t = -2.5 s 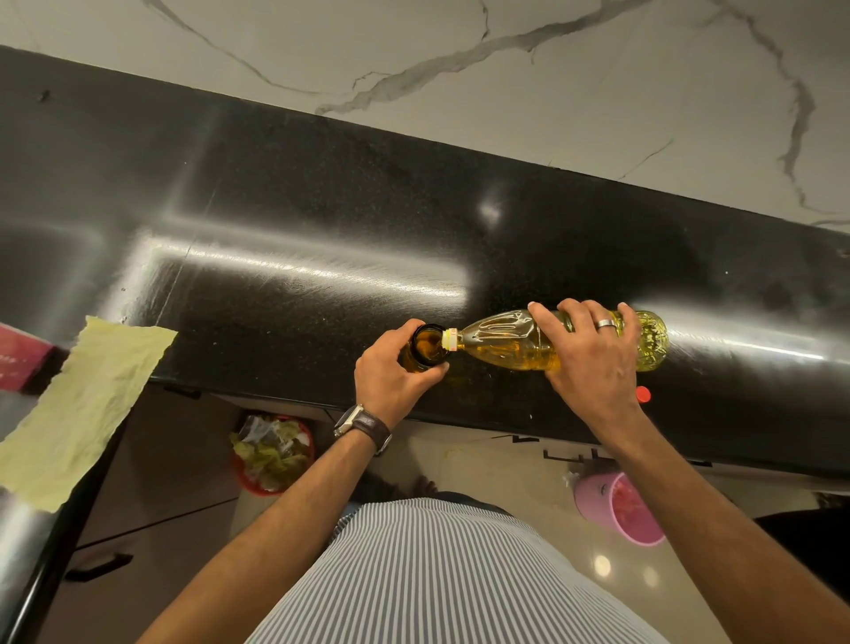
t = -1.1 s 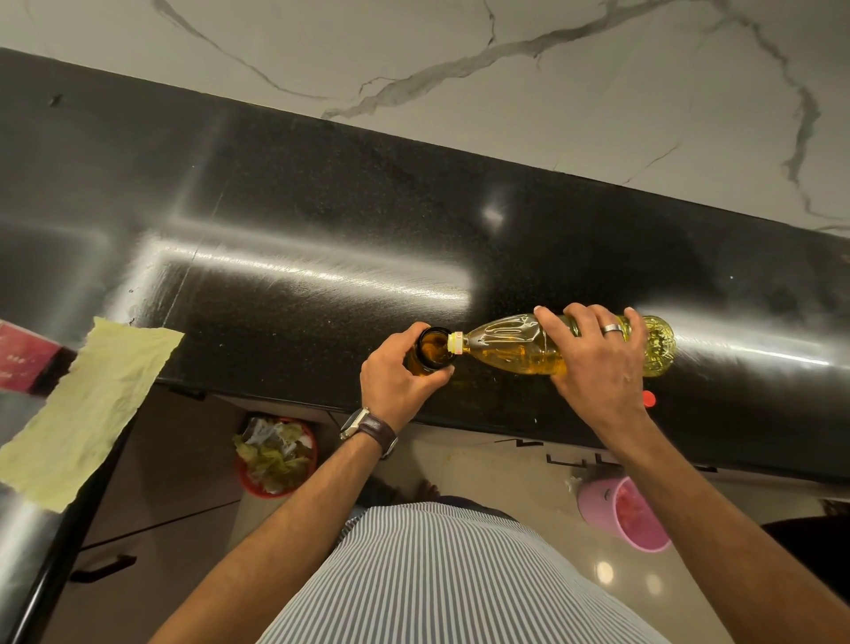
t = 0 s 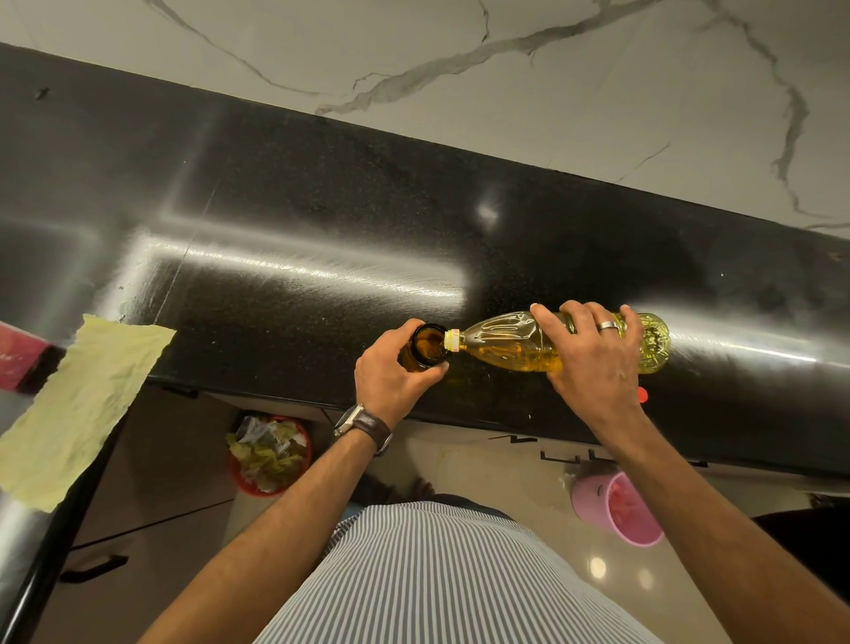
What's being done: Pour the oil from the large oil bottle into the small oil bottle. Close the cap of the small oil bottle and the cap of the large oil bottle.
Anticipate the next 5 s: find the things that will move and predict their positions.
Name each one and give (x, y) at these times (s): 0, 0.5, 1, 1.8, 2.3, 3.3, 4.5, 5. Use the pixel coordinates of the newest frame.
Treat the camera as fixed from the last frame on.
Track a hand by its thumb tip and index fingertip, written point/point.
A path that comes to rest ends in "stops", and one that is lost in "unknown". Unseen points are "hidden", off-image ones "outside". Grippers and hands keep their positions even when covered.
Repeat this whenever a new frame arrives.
left hand: (446, 361)/(421, 322) (445, 361)/(421, 323) (445, 362)/(421, 322) (445, 362)/(420, 323) (446, 362)/(422, 324) (444, 370)/(427, 328) (434, 379)/(419, 341) (439, 376)/(420, 330)
right hand: (550, 359)/(547, 302) (551, 361)/(547, 303) (551, 364)/(547, 304) (547, 363)/(546, 305) (544, 378)/(544, 312) (503, 388)/(543, 330) (499, 390)/(546, 324) (499, 409)/(538, 364)

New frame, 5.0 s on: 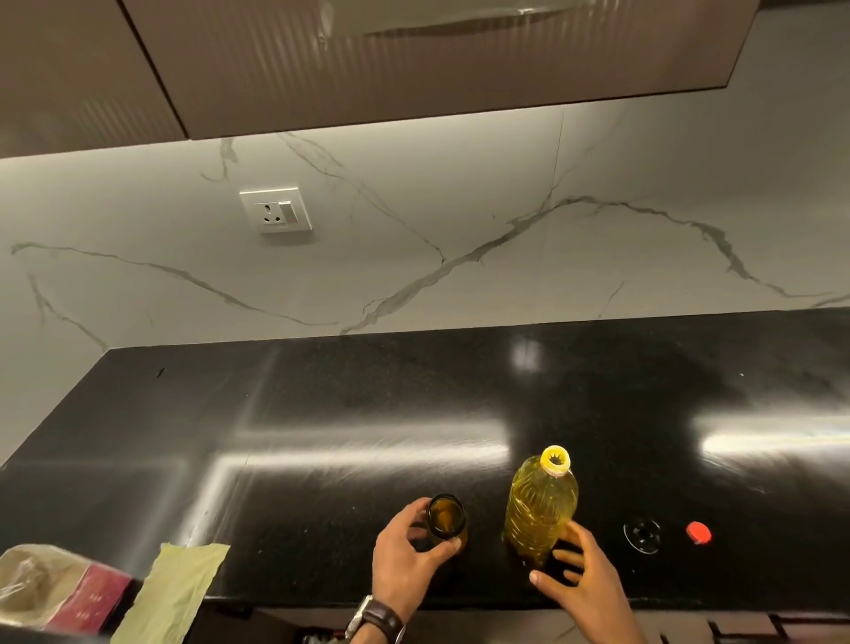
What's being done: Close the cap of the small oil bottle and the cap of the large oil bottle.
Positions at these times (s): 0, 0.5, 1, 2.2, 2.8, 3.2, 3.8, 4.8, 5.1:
black bottle cap: (643, 534) (643, 534) (643, 534) (516, 609) (447, 507) stops
red bottle cap: (699, 532) (699, 532) (699, 532) (699, 532) (699, 532) (699, 532) (699, 532) (699, 531) (655, 498)
left hand: (458, 550)/(433, 503) (456, 547)/(434, 502) (454, 548)/(431, 500) (455, 545)/(431, 499) (455, 538)/(436, 497) (456, 536)/(436, 498) (455, 579)/(433, 564) (572, 488)/(540, 445) (569, 489)/(541, 452)
right hand: (530, 578)/(562, 516) (530, 569)/(558, 518) (537, 573)/(560, 520) (495, 614)/(506, 588) (434, 508)/(444, 492) (434, 507)/(443, 487) (442, 543)/(459, 499) (694, 538)/(705, 524) (655, 512)/(647, 482)

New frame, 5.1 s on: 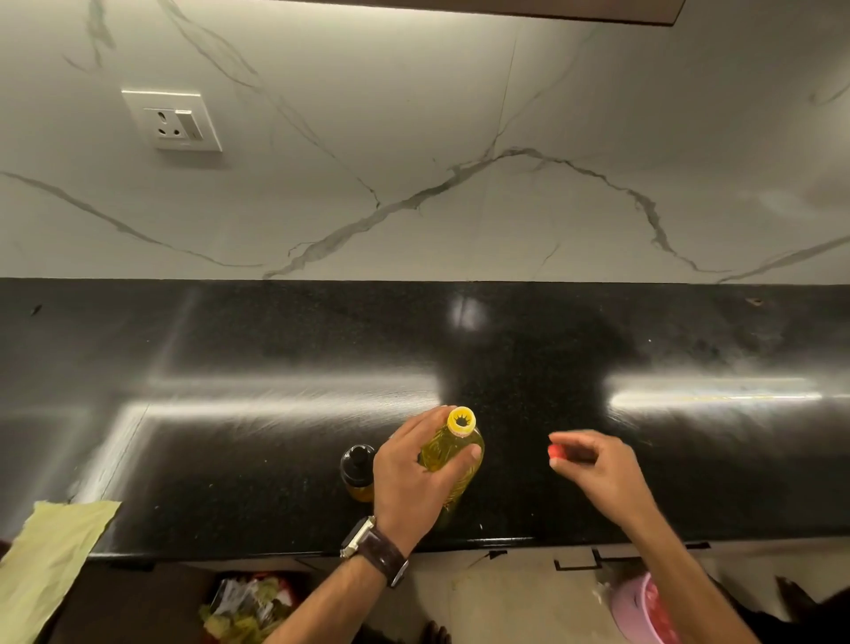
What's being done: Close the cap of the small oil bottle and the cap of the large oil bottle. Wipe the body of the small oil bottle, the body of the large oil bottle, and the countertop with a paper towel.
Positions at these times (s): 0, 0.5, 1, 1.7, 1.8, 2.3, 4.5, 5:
red bottle cap: (556, 451) (455, 424) (459, 425) (462, 422) (460, 419) (462, 413) hidden (470, 419)
pale yellow paper towel: (46, 571) (46, 571) (46, 571) (46, 571) (46, 571) (46, 571) (2, 611) (12, 570)
right hand: (554, 464)/(551, 437) (462, 431)/(438, 412) (457, 434)/(438, 415) (443, 435)/(468, 403) (436, 433)/(469, 403) (434, 395)/(486, 431) outside/(23, 593) outside/(18, 546)

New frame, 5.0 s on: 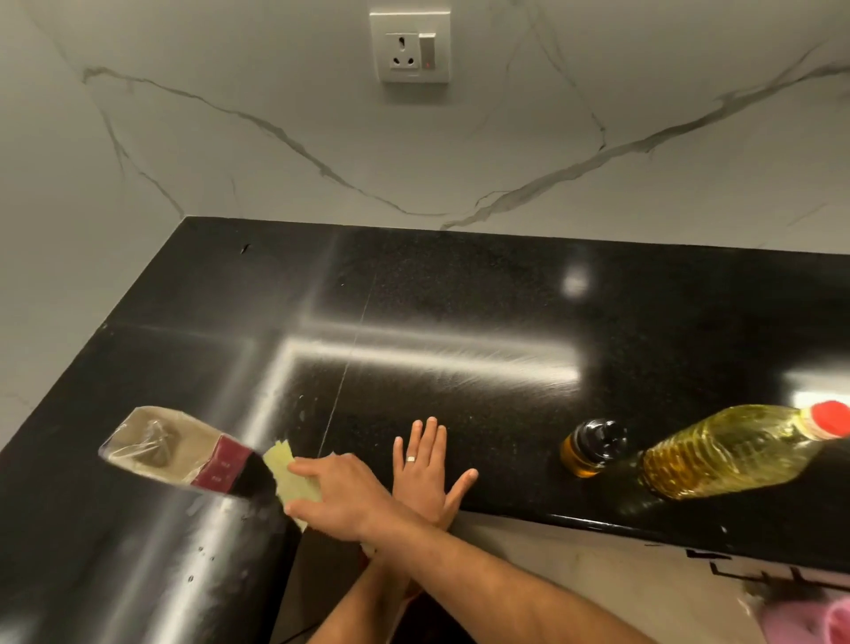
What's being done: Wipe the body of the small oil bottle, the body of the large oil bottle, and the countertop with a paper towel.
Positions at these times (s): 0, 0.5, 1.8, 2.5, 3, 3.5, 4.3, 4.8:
small amber oil bottle: (590, 450) (590, 450) (588, 450) (588, 450) (584, 441) (584, 440) (584, 438) (568, 440)
pale yellow paper towel: (292, 482) (653, 476) (634, 426) (646, 443) (630, 410) (651, 409) (641, 421) (619, 426)
right hand: (287, 502)/(294, 462) (592, 505)/(588, 446) (604, 448)/(608, 410) (609, 493)/(611, 458) (608, 434)/(608, 390) (601, 448)/(590, 417) (632, 435)/(626, 403) (600, 459)/(607, 425)

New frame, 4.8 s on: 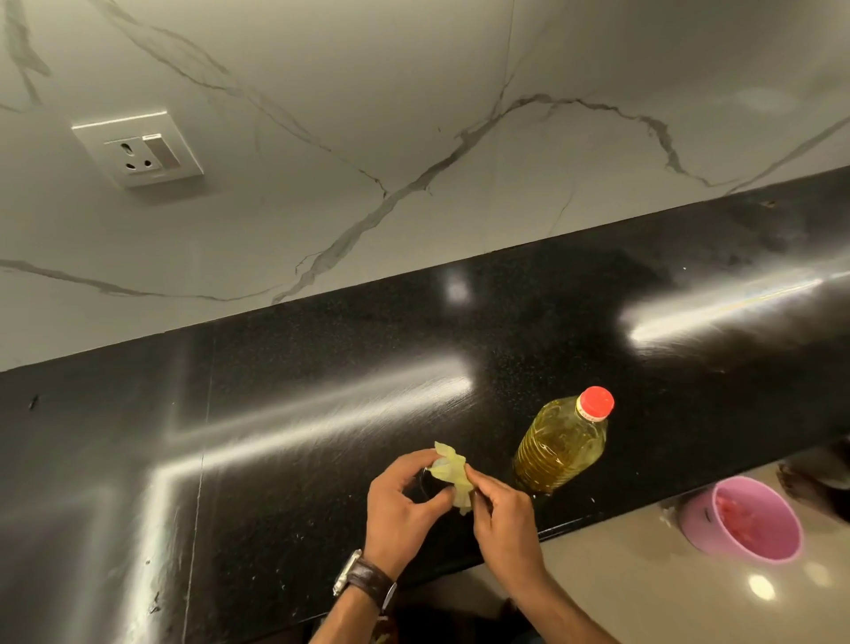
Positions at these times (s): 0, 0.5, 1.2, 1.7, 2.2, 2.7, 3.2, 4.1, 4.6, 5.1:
pale yellow paper towel: (452, 473) (477, 491) (467, 500) (465, 476) (459, 493) (465, 490) (463, 493) (455, 478) (476, 492) (464, 490)
left hand: (454, 487)/(447, 454) (447, 491)/(439, 457) (444, 491)/(438, 460) (444, 490)/(439, 458) (448, 488)/(439, 455) (446, 490)/(443, 460) (440, 497)/(451, 468) (439, 491)/(449, 461) (464, 505)/(452, 454) (439, 512)/(453, 444)
right hand: (468, 493)/(464, 457) (478, 499)/(476, 472) (467, 498)/(463, 487) (463, 470)/(461, 452) (458, 495)/(448, 457) (463, 490)/(465, 472) (461, 509)/(454, 462) (448, 526)/(458, 454) (475, 513)/(478, 473) (463, 515)/(466, 471)

